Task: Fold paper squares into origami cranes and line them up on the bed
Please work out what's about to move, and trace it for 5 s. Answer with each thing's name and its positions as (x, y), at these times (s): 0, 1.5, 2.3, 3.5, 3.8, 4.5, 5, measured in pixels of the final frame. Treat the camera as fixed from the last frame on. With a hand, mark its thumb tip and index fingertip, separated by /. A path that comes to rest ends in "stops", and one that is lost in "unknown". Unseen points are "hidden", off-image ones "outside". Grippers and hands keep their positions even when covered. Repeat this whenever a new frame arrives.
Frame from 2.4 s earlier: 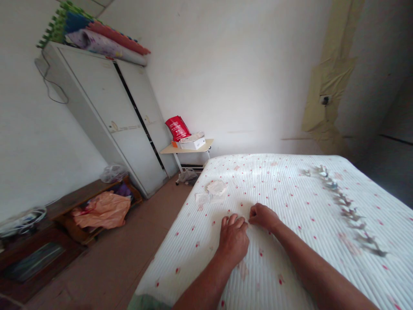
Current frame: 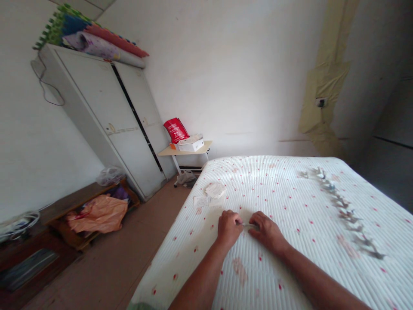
left hand: (239, 224)/(241, 225) (243, 232)/(245, 236) (241, 231)/(248, 233) (240, 236)/(249, 233) stops

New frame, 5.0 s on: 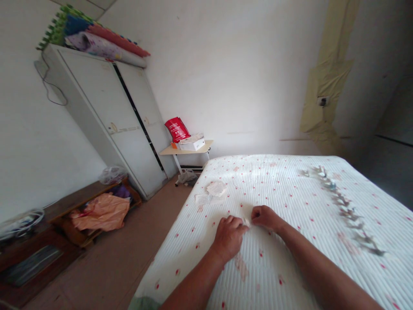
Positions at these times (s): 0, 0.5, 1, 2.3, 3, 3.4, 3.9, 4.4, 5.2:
left hand: (244, 233)/(250, 230) (244, 232)/(250, 230) (243, 233)/(250, 231) (245, 227)/(242, 224) (241, 228)/(245, 223) (241, 228)/(245, 222) (243, 229)/(248, 226) stops
right hand: (255, 222)/(253, 223) (254, 225)/(252, 225) (254, 225)/(252, 225) (254, 225)/(252, 225) (256, 225)/(253, 224) (261, 227)/(254, 217) (256, 228)/(253, 234) (261, 224)/(259, 229) (259, 221)/(248, 216)

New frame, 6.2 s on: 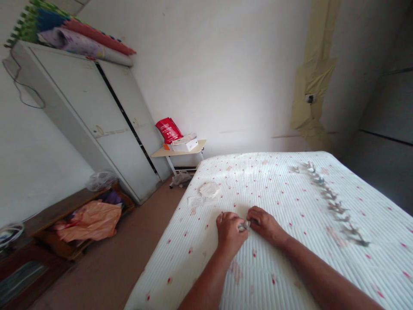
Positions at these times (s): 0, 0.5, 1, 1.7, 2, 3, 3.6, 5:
left hand: (246, 230)/(246, 227) (241, 227)/(244, 224) (241, 226)/(244, 222) (240, 226)/(243, 223) (240, 226)/(244, 222) stops

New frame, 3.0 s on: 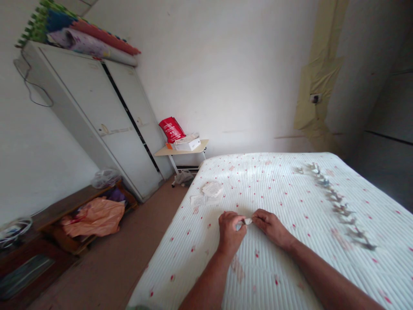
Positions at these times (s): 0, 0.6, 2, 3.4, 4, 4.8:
left hand: (242, 225)/(246, 219) (242, 225)/(245, 219) (242, 225)/(246, 219) (244, 227)/(248, 224) (245, 231)/(248, 218) (243, 234)/(250, 231)

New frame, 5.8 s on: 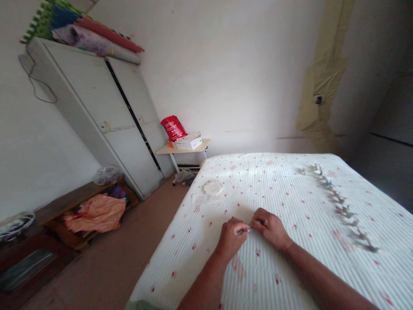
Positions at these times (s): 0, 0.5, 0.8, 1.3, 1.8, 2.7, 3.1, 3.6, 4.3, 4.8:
left hand: (245, 233)/(252, 230) (245, 233)/(251, 232) (243, 232)/(250, 232) (242, 232)/(248, 226) (241, 231)/(247, 224) (247, 230)/(248, 223) (249, 228)/(250, 224) (248, 223)/(251, 224) (246, 223)/(251, 223) (245, 222)/(249, 223)

